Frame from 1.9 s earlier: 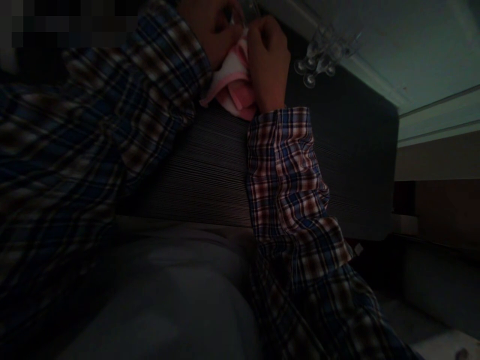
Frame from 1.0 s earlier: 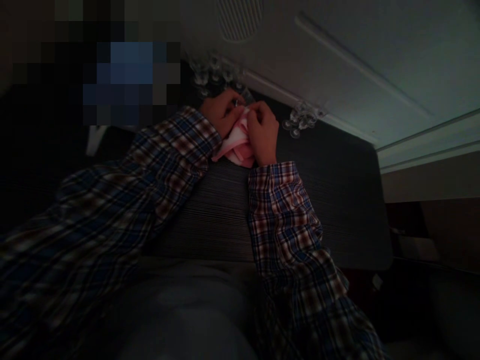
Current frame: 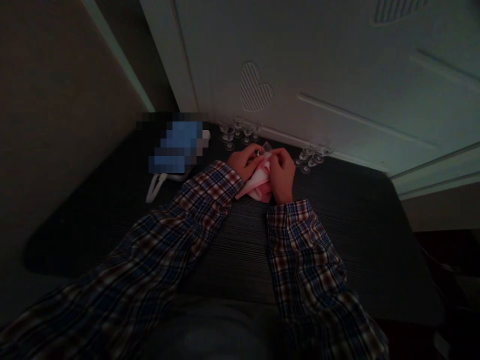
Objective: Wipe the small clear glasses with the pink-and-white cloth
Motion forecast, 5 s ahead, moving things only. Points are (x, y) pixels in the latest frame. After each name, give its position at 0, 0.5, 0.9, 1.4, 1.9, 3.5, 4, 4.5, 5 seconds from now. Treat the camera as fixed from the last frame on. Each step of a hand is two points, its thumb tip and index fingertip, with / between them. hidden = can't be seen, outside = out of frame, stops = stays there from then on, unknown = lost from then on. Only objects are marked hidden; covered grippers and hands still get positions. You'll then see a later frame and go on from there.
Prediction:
pink-and-white cloth: (258, 180) (259, 180) (259, 180) (261, 179) (256, 182) (261, 169) (257, 179) (251, 189) (241, 208)
small clear stemmed glass: (263, 150) (263, 152) (260, 153) (262, 151) (257, 155) hidden hidden hidden (235, 187)
right hand: (274, 158)/(268, 158) (274, 158)/(268, 159) (279, 157)/(273, 158) (278, 157)/(272, 157) (275, 158)/(268, 158) (265, 162)/(262, 168) unknown

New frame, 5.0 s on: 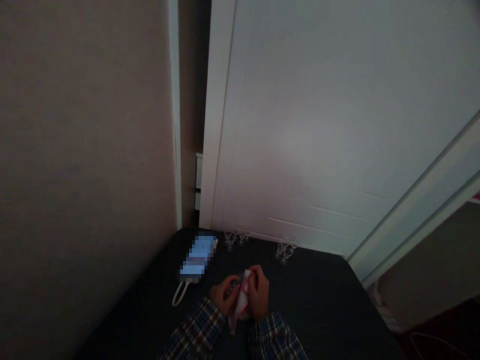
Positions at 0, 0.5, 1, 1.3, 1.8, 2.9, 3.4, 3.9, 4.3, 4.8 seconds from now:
pink-and-white cloth: (242, 301) (242, 302) (241, 312) (241, 313) (240, 313) (241, 313) (240, 317) (241, 292) stops
small clear stemmed glass: (236, 282) (236, 283) (236, 284) (236, 283) (238, 284) (238, 287) (238, 286) (241, 271) (240, 278) (238, 272)
left hand: (239, 285)/(238, 280) (237, 288)/(237, 279) (237, 291)/(236, 282) (237, 291)/(236, 280) (238, 291)/(237, 281) (238, 298)/(238, 284) (240, 295)/(240, 282) (243, 277)/(243, 267) (243, 280)/(244, 272) (239, 277)/(240, 268)
right hand: (253, 273)/(247, 275) (254, 276)/(248, 276) (254, 287)/(249, 284) (254, 286)/(248, 284) (255, 288)/(250, 284) (254, 288)/(250, 285) (256, 287)/(251, 284) (252, 267)/(250, 267) (252, 269)/(251, 270) (251, 273)/(248, 272)

